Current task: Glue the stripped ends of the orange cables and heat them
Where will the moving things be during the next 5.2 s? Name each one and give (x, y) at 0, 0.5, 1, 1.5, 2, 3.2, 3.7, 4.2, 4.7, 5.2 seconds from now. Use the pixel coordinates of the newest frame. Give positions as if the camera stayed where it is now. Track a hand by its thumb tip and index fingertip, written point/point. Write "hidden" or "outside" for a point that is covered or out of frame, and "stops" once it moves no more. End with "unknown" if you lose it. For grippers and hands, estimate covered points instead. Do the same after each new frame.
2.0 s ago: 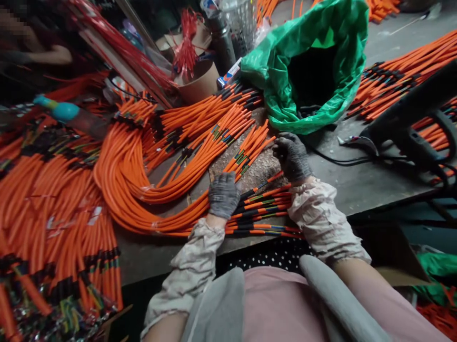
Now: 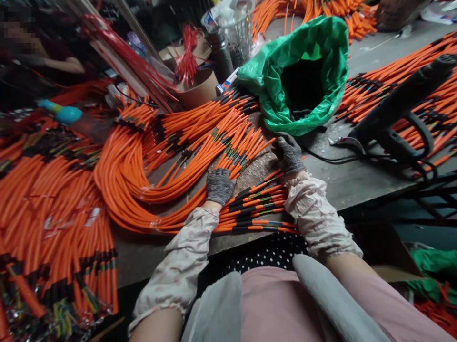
orange cable: (241, 168) (249, 163) (257, 157) hidden hidden hidden hidden hidden hidden hidden
orange cable: hidden hidden hidden hidden hidden hidden hidden hidden (241, 178) (235, 170)
left hand: (233, 181)/(228, 175) (247, 167)/(246, 167) (252, 167)/(251, 163) (230, 179)/(227, 170) (240, 178)/(239, 173) (237, 199)/(238, 191) (239, 199)/(238, 191) (231, 188)/(232, 182) (242, 179)/(243, 178) (238, 178)/(234, 181)
right hand: (279, 138)/(281, 135) (307, 126)/(301, 131) (252, 158)/(250, 157) (274, 139)/(275, 139) (290, 133)/(291, 131) unknown

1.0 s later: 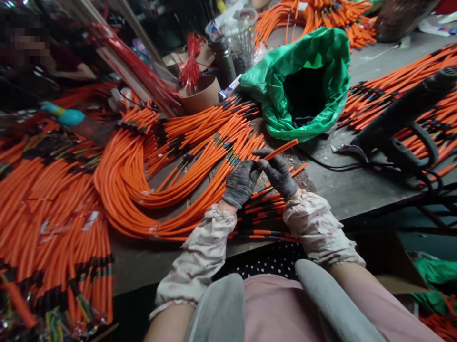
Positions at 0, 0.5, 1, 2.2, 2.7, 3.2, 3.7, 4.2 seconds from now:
orange cable: hidden hidden hidden hidden hidden hidden (242, 184) (236, 176)
left hand: (253, 173)/(252, 169) (230, 184)/(228, 175) (241, 183)/(240, 177) (237, 205)/(238, 196) (239, 204)/(238, 196) (231, 193)/(232, 187) (243, 184)/(244, 183) (238, 184)/(235, 186)
right hand: (254, 165)/(251, 163) (276, 145)/(277, 145) (292, 139)/(293, 137) unknown

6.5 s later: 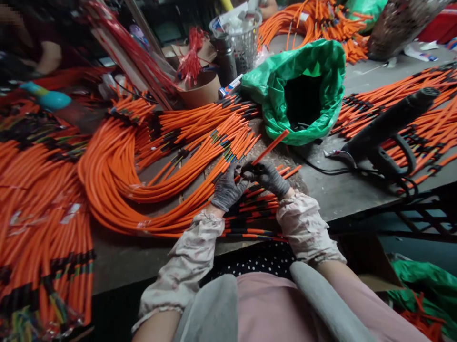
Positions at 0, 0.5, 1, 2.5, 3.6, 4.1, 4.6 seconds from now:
left hand: (250, 175)/(246, 167) (228, 194)/(229, 188) (241, 180)/(245, 177) (243, 179)/(244, 177) (239, 173)/(240, 166) (220, 182)/(220, 175) (217, 181)/(215, 174)
right hand: (250, 168)/(255, 162) (267, 153)/(271, 147) unknown

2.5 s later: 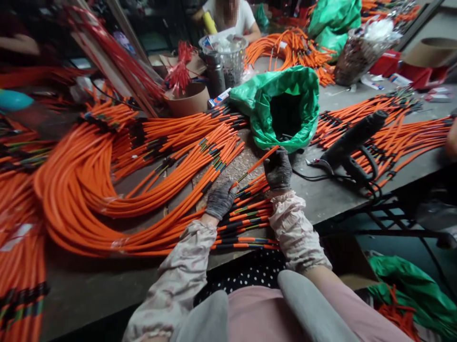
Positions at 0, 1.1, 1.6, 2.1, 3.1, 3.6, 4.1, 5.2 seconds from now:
left hand: (233, 187)/(234, 185) (229, 181)/(230, 174) (210, 191)/(209, 184) (207, 190)/(204, 183) (227, 189)/(228, 187) (225, 193)/(228, 191) (225, 193)/(229, 190) (232, 186)/(234, 183)
right hand: (279, 150)/(279, 149) (230, 187)/(238, 186) (251, 160)/(249, 157) (248, 161)/(249, 159) (261, 146)/(260, 145) (277, 107)/(281, 106) unknown

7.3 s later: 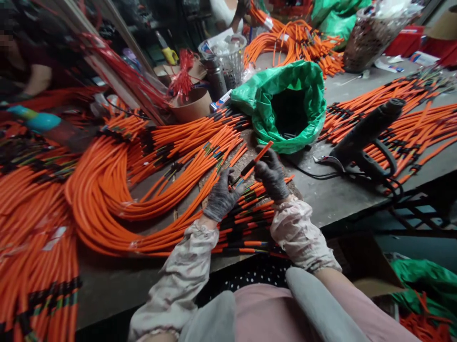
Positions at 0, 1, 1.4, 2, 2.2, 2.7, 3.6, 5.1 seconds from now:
orange cable: hidden (212, 187) (240, 180) hidden hidden hidden hidden hidden
orange cable: hidden hidden hidden hidden (226, 191) (232, 180) hidden hidden
left hand: (246, 183)/(239, 171) (211, 184)/(211, 180) (235, 183)/(239, 181) (232, 184)/(237, 180) (220, 188)/(219, 183) (224, 187)/(226, 185) (220, 187)/(219, 184) (215, 181)/(215, 177)
right hand: (252, 164)/(255, 156) (256, 154)/(258, 153) (292, 146)/(293, 150) (249, 169)/(251, 163) (255, 160)/(258, 159) (269, 151)/(273, 150) (251, 160)/(250, 159) (279, 134)/(282, 131)

